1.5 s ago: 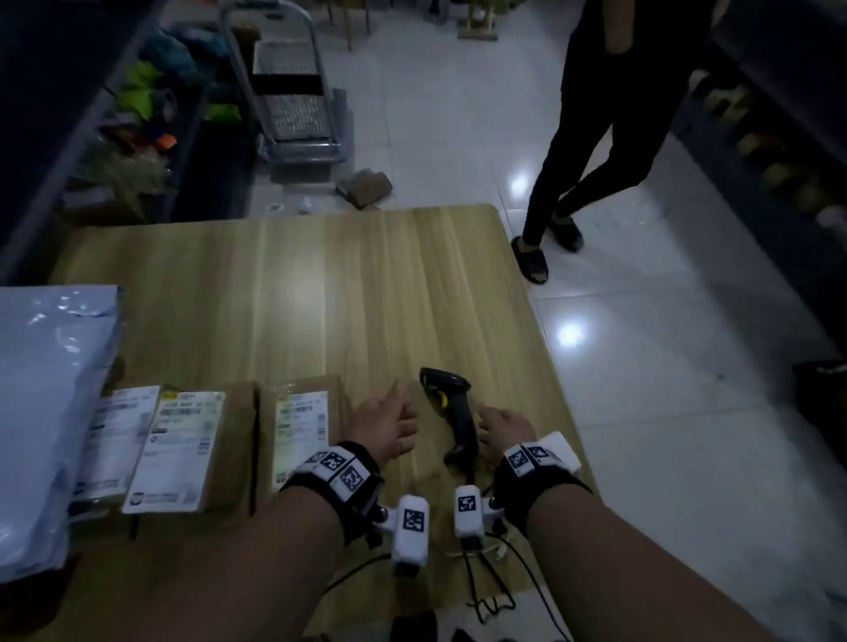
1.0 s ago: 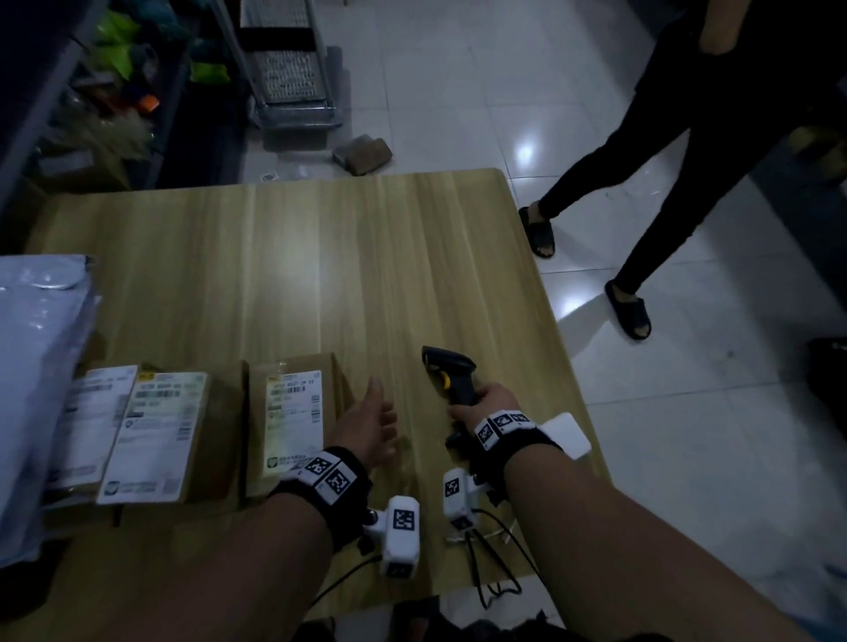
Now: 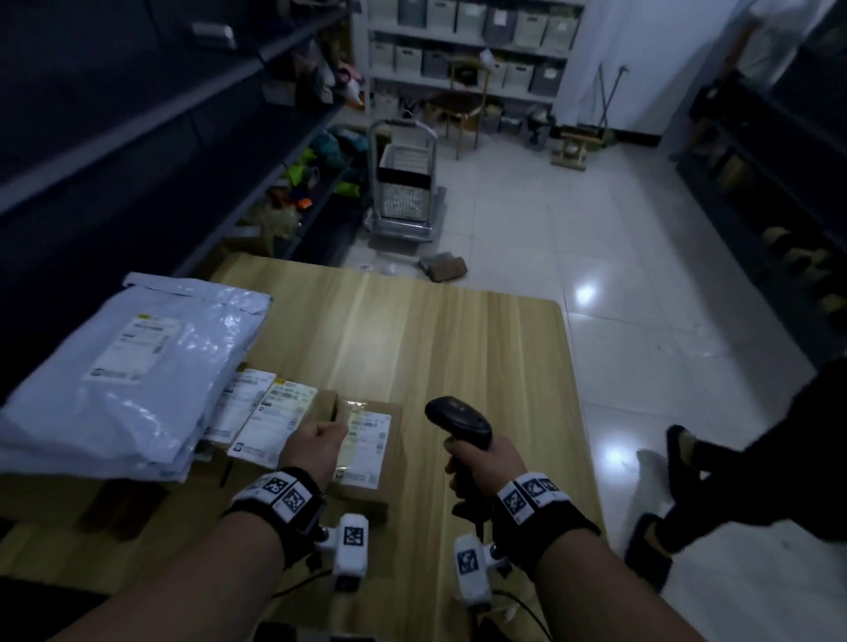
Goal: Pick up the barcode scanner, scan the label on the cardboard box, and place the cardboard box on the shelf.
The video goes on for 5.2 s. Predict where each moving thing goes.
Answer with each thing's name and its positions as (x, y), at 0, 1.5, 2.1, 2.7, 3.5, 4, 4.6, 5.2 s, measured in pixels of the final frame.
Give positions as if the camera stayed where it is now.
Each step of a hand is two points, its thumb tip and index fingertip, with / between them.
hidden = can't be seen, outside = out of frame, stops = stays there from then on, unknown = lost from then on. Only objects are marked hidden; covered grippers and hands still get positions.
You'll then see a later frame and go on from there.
black barcode scanner: (467, 433) (465, 450) (475, 451) (475, 456) (478, 451) (476, 449) (489, 482) (488, 485)
taped cardboard box: (363, 449) (397, 461) (400, 462) (398, 464) (397, 465) (394, 466) (394, 473) (408, 470)
left hand: (348, 422)/(346, 435) (394, 484)/(368, 481) (394, 487)/(368, 492) (393, 486)/(375, 499) (391, 490)/(366, 492) (393, 489)/(379, 499) (374, 502)/(359, 505) (374, 498)/(359, 500)
right hand: (447, 445)/(448, 464) (452, 470)/(457, 475) (460, 473)/(466, 477) (457, 475)/(463, 480) (461, 473)/(467, 481) (458, 467)/(467, 475) (468, 493)/(480, 506) (475, 495)/(494, 506)

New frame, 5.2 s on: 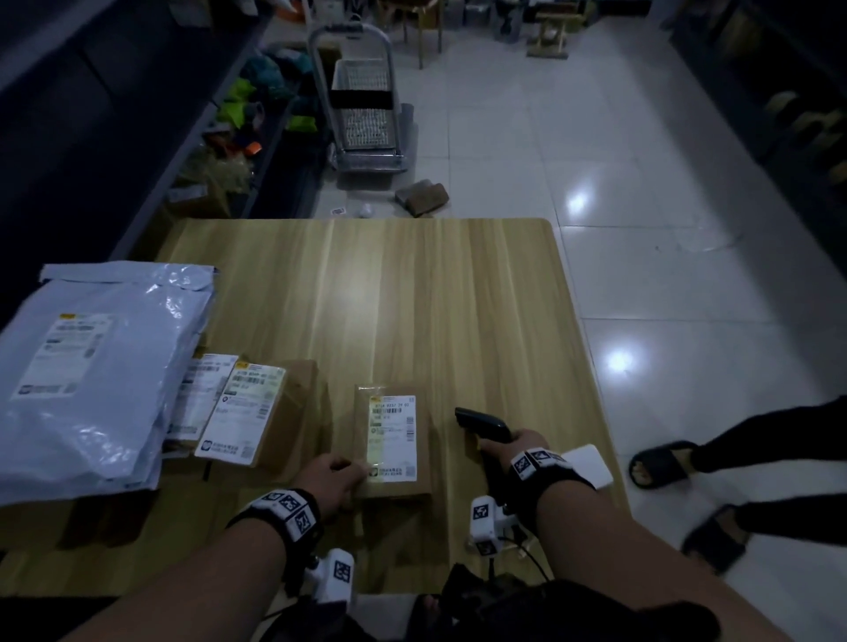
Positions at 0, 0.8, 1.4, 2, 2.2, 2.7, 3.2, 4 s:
taped cardboard box: (393, 441) (405, 439) (370, 380) outside outside hidden hidden hidden
left hand: (369, 464)/(356, 467) (384, 469)/(375, 446) (347, 391)/(336, 374) outside outside unknown
right hand: (476, 443)/(497, 449) (437, 437)/(437, 451) (421, 358)/(423, 356) (2, 397)/outside outside outside outside outside

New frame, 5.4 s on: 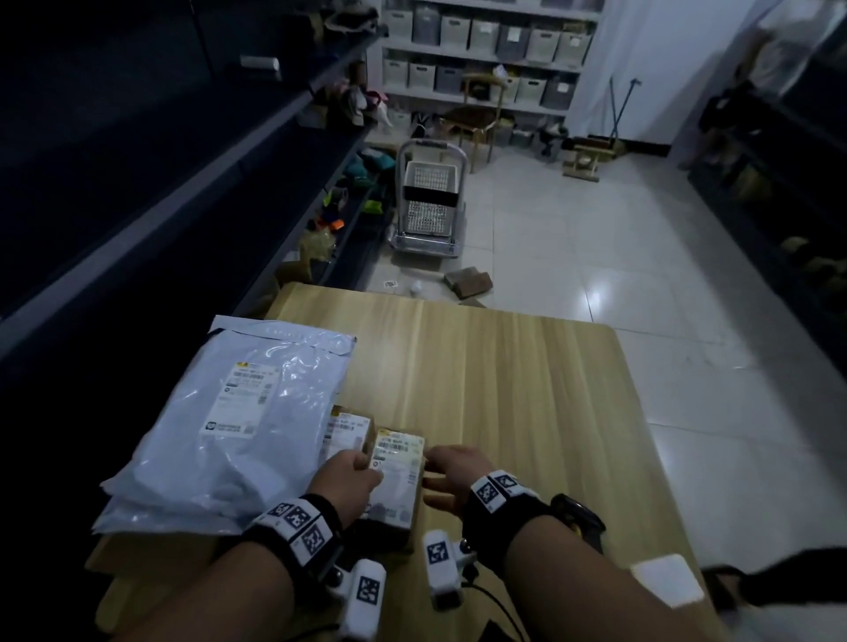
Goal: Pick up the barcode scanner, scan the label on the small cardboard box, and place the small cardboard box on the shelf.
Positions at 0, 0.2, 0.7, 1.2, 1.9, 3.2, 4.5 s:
small cardboard box: (394, 479) (419, 476) (482, 539) (474, 544) (472, 542) (485, 537) (486, 535)
left hand: (378, 472)/(380, 474) (411, 478)/(413, 474) (486, 543)/(486, 536) (484, 586)/(467, 562) (491, 578)/(466, 566) (517, 568)/(479, 564) (517, 569)/(476, 570)
right hand: (422, 456)/(416, 459) (450, 456)/(442, 458) (529, 519)/(527, 518) (559, 529)/(551, 533) (580, 552)/(592, 557) (568, 554)/(571, 561) (573, 557)/(576, 562)

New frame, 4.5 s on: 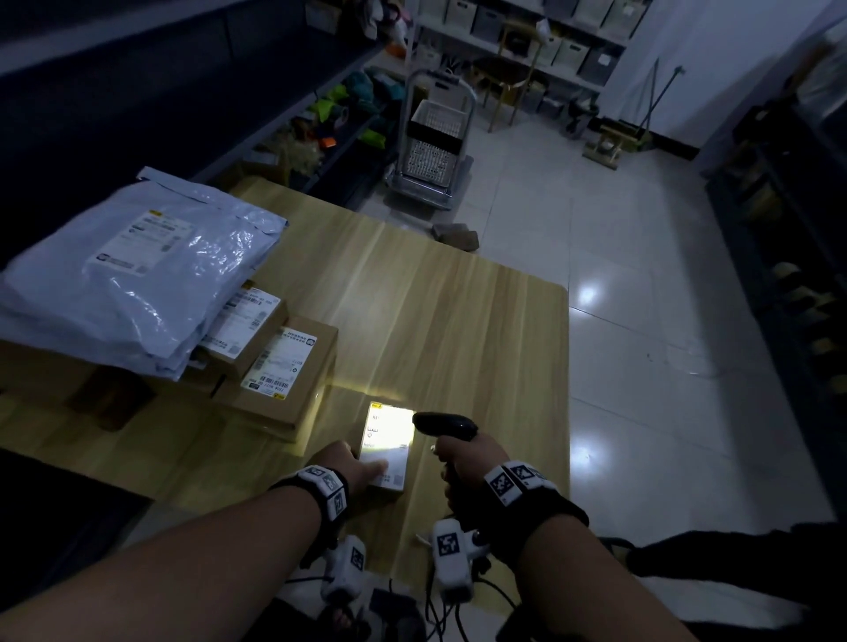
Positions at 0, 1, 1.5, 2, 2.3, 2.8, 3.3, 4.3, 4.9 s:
black barcode scanner: (453, 430) (468, 443) (460, 446) stops
small cardboard box: (386, 446) (370, 444) (370, 442) (370, 441) (380, 447) (325, 333) outside outside outside
left hand: (388, 462)/(355, 460) (364, 462)/(351, 459) (364, 457)/(339, 453) (364, 460)/(344, 448) (370, 463)/(352, 453) (313, 339)/(299, 335) outside outside outside
right hand: (435, 452)/(439, 459) (445, 442)/(454, 465) (446, 454)/(461, 469) (452, 434)/(455, 446) (400, 429)/(397, 445) (363, 318)/(359, 316) outside outside outside

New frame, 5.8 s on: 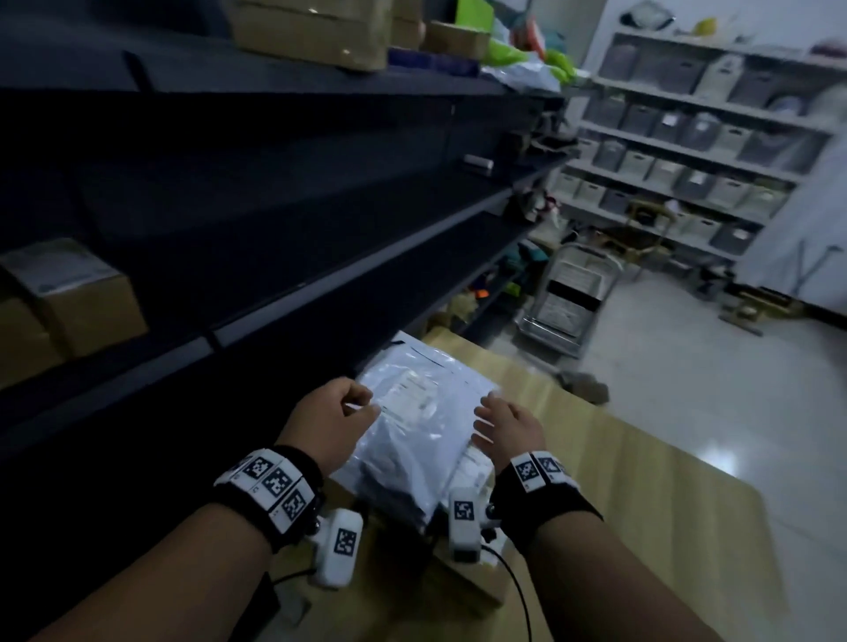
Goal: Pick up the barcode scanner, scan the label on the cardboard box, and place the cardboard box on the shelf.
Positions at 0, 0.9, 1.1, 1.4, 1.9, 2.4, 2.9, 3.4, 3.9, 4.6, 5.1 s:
black barcode scanner: outside outside outside outside outside outside outside (705, 614) (664, 618) (667, 624) (673, 623)
flat cardboard box: (496, 534) (496, 534) (496, 534) (517, 545) (584, 601) stops
left hand: (378, 405)/(371, 401) (484, 556)/(468, 538) (475, 563)/(459, 544) (496, 588)/(481, 568) (555, 626)/(534, 588) (563, 630)/(539, 596) (559, 631)/(536, 602) (558, 630)/(534, 600) (571, 634)/(536, 603) (563, 625)/(528, 588) (559, 628)/(527, 586)
right hand: (487, 399)/(479, 410) (543, 540)/(538, 551) (531, 544)/(524, 551) (541, 560)/(542, 568) (625, 626)/(617, 631) outside outside (685, 629)/(681, 621) outside outside outside

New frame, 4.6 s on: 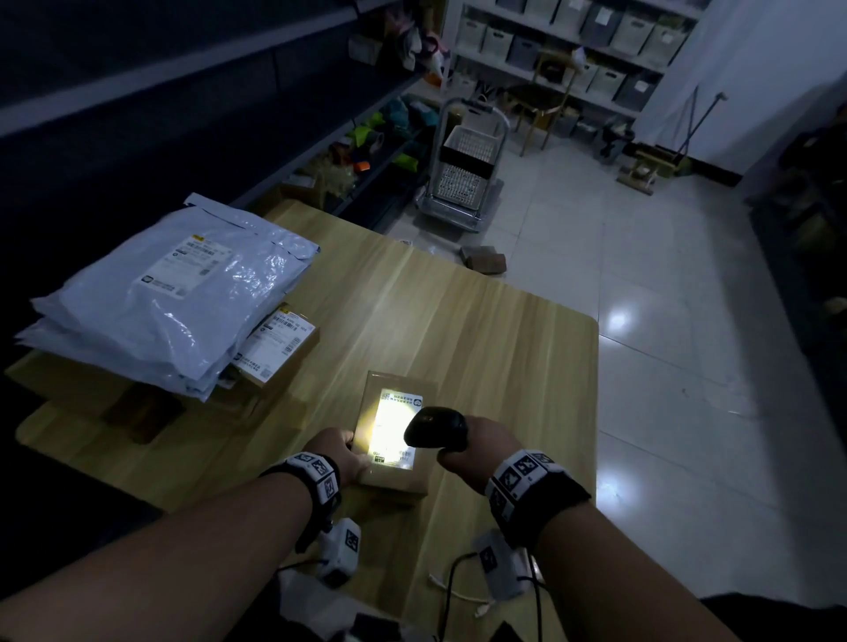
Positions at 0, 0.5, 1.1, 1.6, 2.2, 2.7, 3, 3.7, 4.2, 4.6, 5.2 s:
black barcode scanner: (441, 430) (440, 428) (440, 432) (440, 436) (487, 443) (496, 482) (493, 494) (483, 482) hidden hidden hidden
flat cardboard box: (394, 432) (394, 432) (395, 434) (396, 434) (397, 433) (395, 434) (393, 434) (395, 434) (396, 425) (332, 333) outside
left hand: (370, 453)/(347, 430) (367, 456)/(346, 429) (359, 454)/(348, 436) (367, 454)/(361, 442) (367, 453)/(362, 442) (367, 457)/(360, 449) (365, 458)/(357, 451) (366, 458)/(360, 449) (366, 451)/(364, 439) (300, 353)/(287, 333) outside
right hand: (445, 452)/(450, 451) (448, 451)/(449, 441) (449, 453)/(447, 442) (450, 458)/(453, 451) (472, 460)/(479, 452) (484, 482)/(496, 493) (479, 495)/(491, 509) (480, 457)/(494, 464) (429, 423)/(431, 428) (371, 331)/(380, 312) outside/(13, 238)

